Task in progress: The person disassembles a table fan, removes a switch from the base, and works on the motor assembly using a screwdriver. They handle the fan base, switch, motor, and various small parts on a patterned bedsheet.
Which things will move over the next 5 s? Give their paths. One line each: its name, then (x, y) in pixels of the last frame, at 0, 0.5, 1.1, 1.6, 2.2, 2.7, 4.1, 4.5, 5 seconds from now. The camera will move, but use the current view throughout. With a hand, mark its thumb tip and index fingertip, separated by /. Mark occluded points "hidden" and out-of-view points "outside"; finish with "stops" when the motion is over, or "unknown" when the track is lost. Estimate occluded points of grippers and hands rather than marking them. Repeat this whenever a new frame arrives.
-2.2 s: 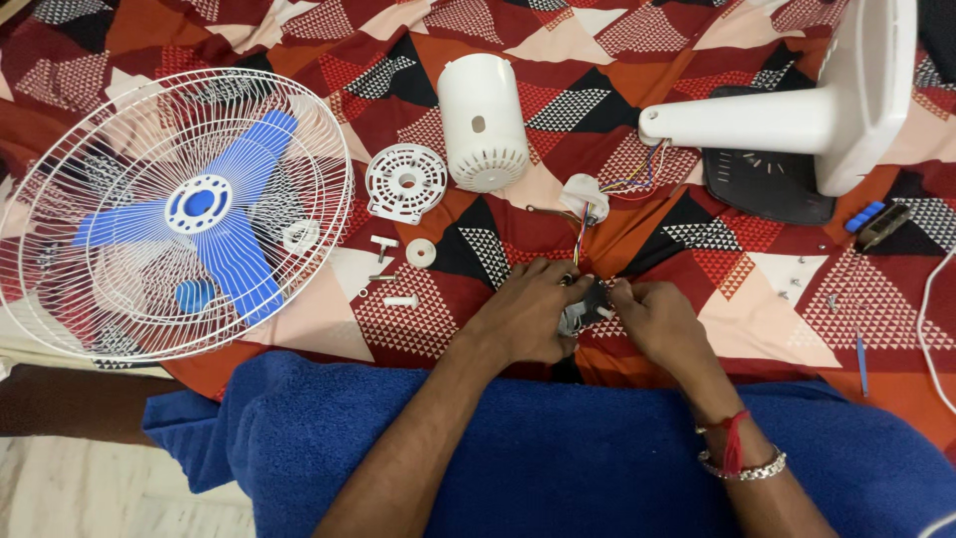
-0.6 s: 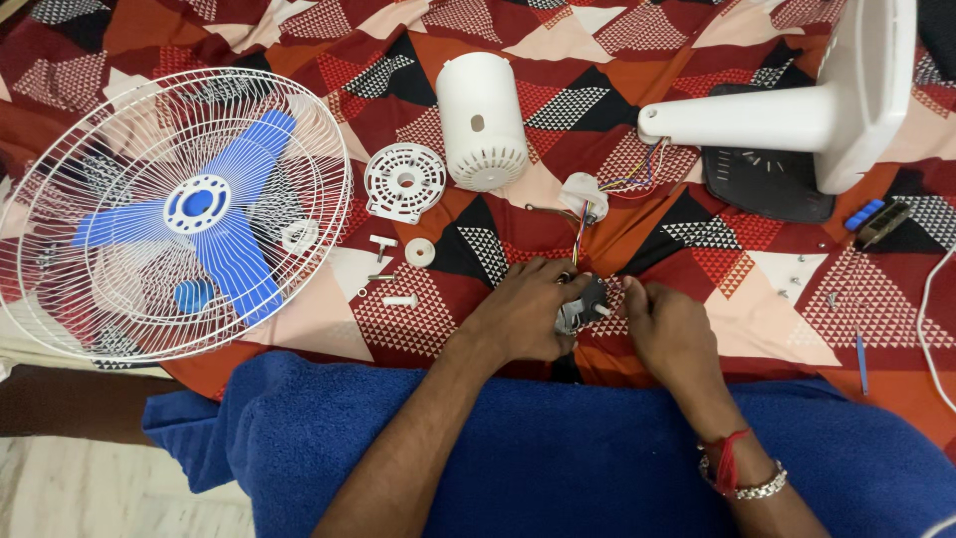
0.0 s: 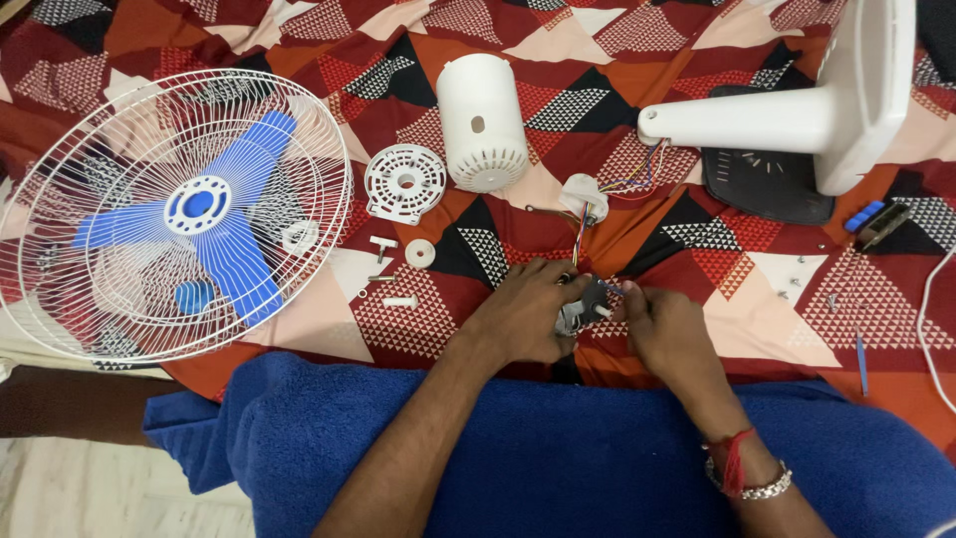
thin blue screwdriver: (617, 288) hidden hidden hidden (633, 304) (647, 299) (618, 284) (622, 295) (628, 299)
left hand: (565, 349)/(587, 278) (569, 353)/(585, 272) (592, 334)/(585, 278) (587, 325)/(586, 285) (585, 325)/(583, 285) (599, 335)/(603, 268) (603, 329)/(599, 273) stops
right hand: (627, 286)/(623, 317) (619, 282)/(629, 303) (619, 286)/(626, 295) (620, 287)/(632, 312) (612, 289)/(623, 298) (614, 282)/(636, 295) (625, 290)/(619, 298) (628, 295)/(632, 297) (625, 297)/(629, 291)

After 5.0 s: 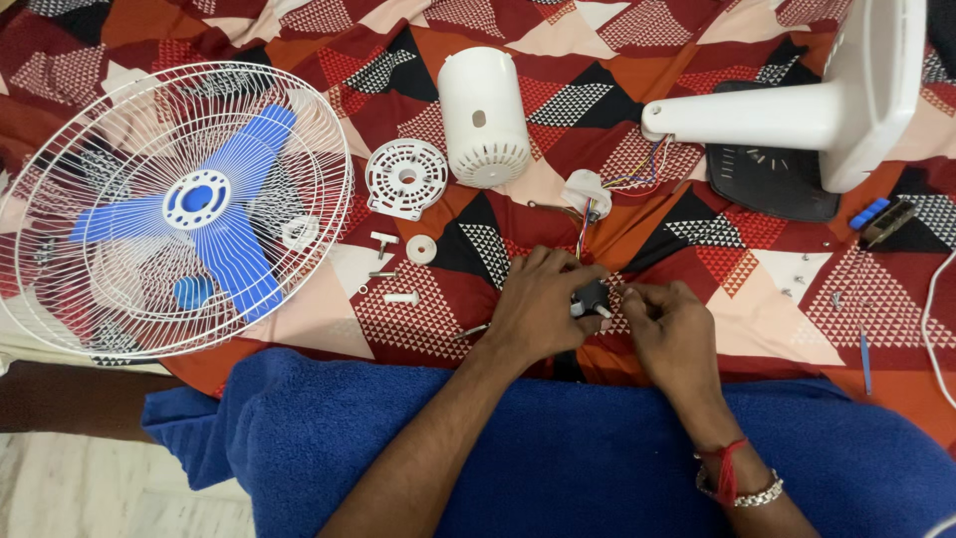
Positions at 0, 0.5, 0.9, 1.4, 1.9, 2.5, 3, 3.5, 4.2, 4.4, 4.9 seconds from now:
right hand: (628, 295)/(631, 289) (626, 304)/(615, 278) (617, 286)/(631, 307) (625, 290)/(627, 282) (626, 289)/(630, 289) (621, 293)/(626, 281) (617, 284)/(630, 289) (625, 288)/(632, 286) (620, 291)/(629, 305) (618, 297)/(628, 294) (621, 289)/(631, 283)

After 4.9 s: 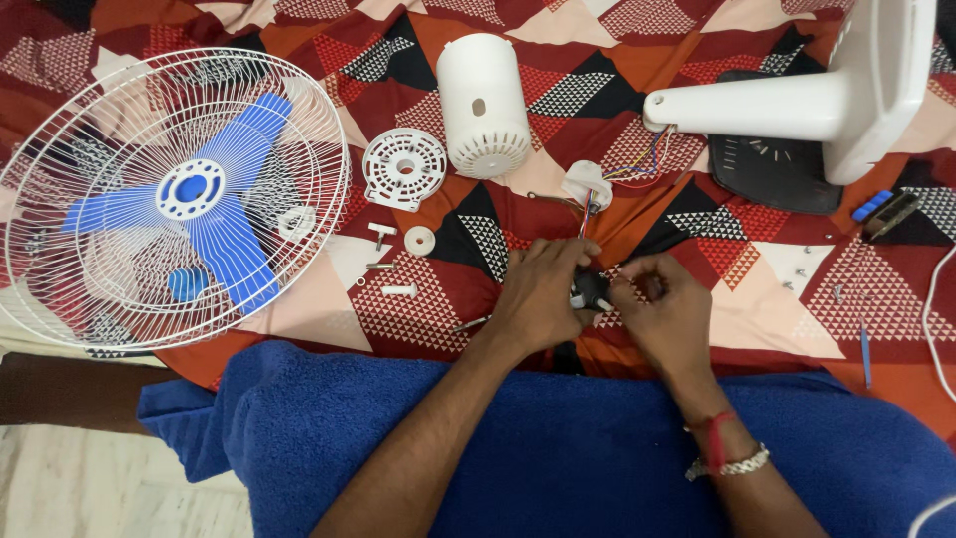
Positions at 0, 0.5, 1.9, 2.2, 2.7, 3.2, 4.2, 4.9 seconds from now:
grey metal fan motor: (578, 297) (576, 298) (576, 297) (576, 297) (575, 299) (569, 301) (558, 295) (554, 290)
thin blue screwdriver: (645, 285) (625, 296) (803, 296) (786, 302) (803, 288) (708, 266) (710, 281) (710, 281)
left hand: (593, 321)/(594, 252) (590, 324)/(591, 250) (591, 324)/(591, 247) (591, 324)/(592, 251) (589, 326)/(592, 248) (572, 353)/(578, 242) (538, 342)/(569, 241) (542, 335)/(566, 232)
right hand: (621, 283)/(631, 277) (602, 280)/(611, 272) (768, 306)/(784, 298) (754, 309)/(760, 300) (760, 305)/(778, 273) (703, 271)/(716, 268) (582, 331)/(620, 224) (588, 309)/(633, 215)

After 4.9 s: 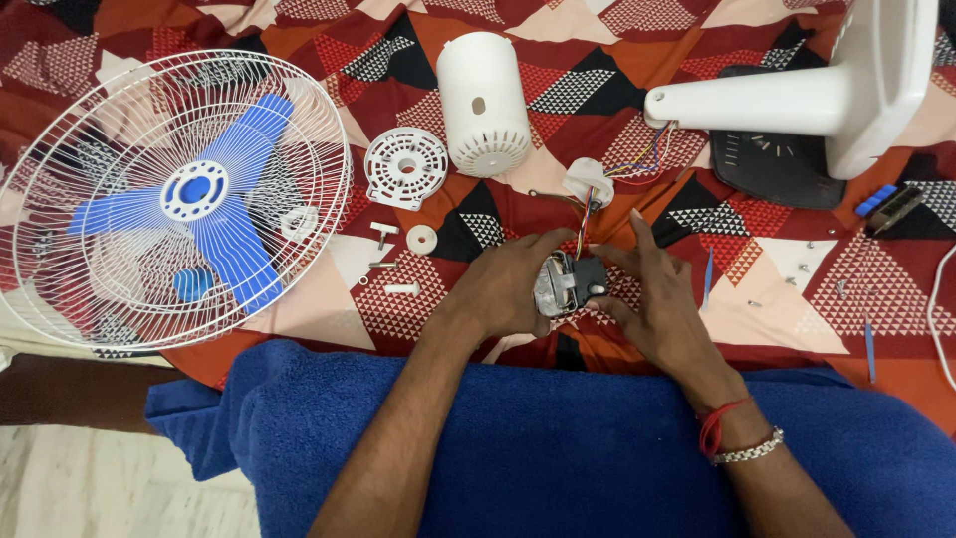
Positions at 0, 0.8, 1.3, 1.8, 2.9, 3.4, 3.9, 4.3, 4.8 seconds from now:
black gearbox cover: (590, 278) (594, 279) (600, 281) (658, 262) (759, 239) stops
left hand: (545, 332)/(569, 228) (544, 333)/(569, 230) (541, 334)/(566, 232) (543, 332)/(567, 231) (545, 337)/(568, 235) (543, 338)/(568, 236) (545, 336)/(565, 236) (548, 336)/(563, 239) (551, 333)/(556, 250)
right hand: (591, 306)/(636, 211) (589, 315)/(632, 219) (595, 315)/(602, 252) (637, 301)/(661, 234) (784, 250)/(812, 214) (881, 232)/(885, 225) (627, 289)/(636, 273) (602, 306)/(603, 285) (607, 305)/(610, 286)

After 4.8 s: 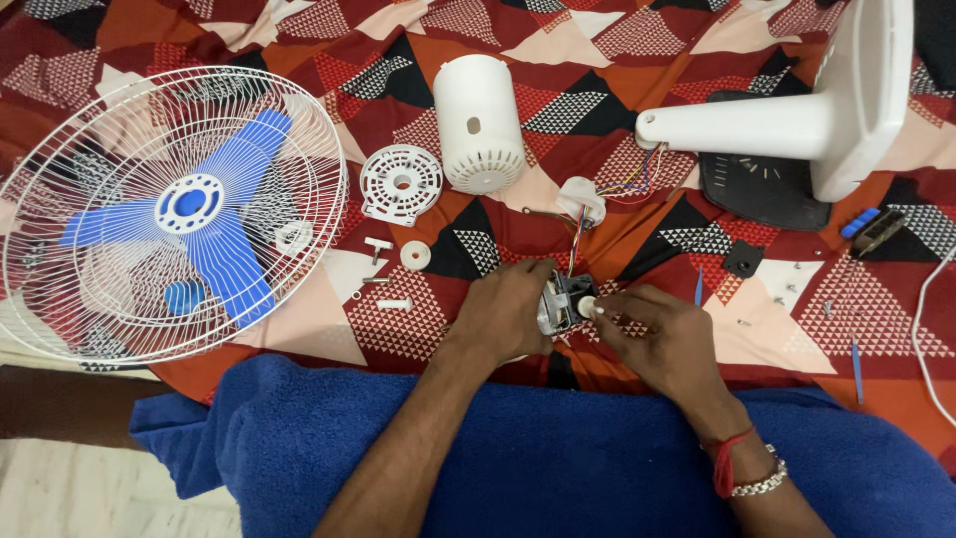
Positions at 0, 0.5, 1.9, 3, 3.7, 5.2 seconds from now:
thin blue screwdriver: (699, 288) (699, 288) (699, 288) (698, 295) (699, 294) (654, 304)
white plastic gear shaft: (589, 306) (646, 279) (604, 295) (569, 234) (571, 242) (579, 276)
left hand: (544, 347)/(549, 265) (539, 348)/(548, 264) (602, 317)/(597, 268) (543, 250)/(540, 235) (543, 256)/(543, 242) (562, 259)/(568, 248)
right hand: (599, 321)/(602, 302) (689, 281)/(681, 275) (652, 292)/(631, 291) (698, 288)/(714, 282) (705, 279)/(699, 275) (613, 304)/(614, 283)

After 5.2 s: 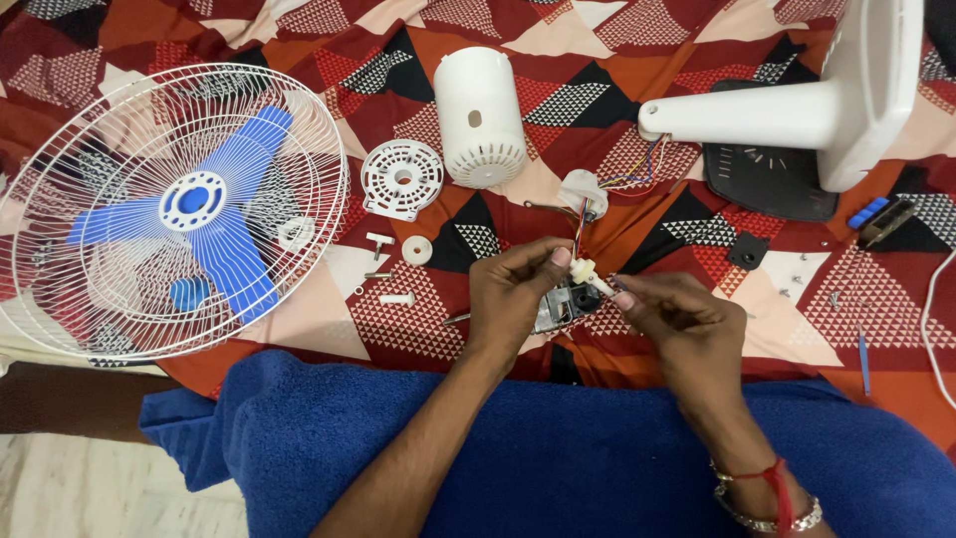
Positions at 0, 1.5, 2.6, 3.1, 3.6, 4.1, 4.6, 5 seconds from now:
thin blue screwdriver: (657, 300) (644, 297) (667, 289) (663, 301) (660, 305) (654, 286) (649, 289) (665, 272)
white plastic gear shaft: (584, 272) (586, 273) (594, 273) (594, 275) (603, 278) (599, 284) (605, 283) (613, 286)
left hand: (567, 254)/(572, 244) (572, 259)/(571, 248) (573, 265)/(577, 246) (575, 266)/(580, 249) (584, 272)/(589, 255) (582, 273)/(588, 261) (587, 279)/(593, 267) (595, 278)/(598, 268)
right hand: (618, 300)/(620, 279) (624, 300)/(624, 285) (648, 287)/(640, 275) (632, 293)/(631, 281) (628, 288)/(641, 278) (626, 283)/(628, 273) (624, 288)/(628, 272) (649, 270)/(649, 280)

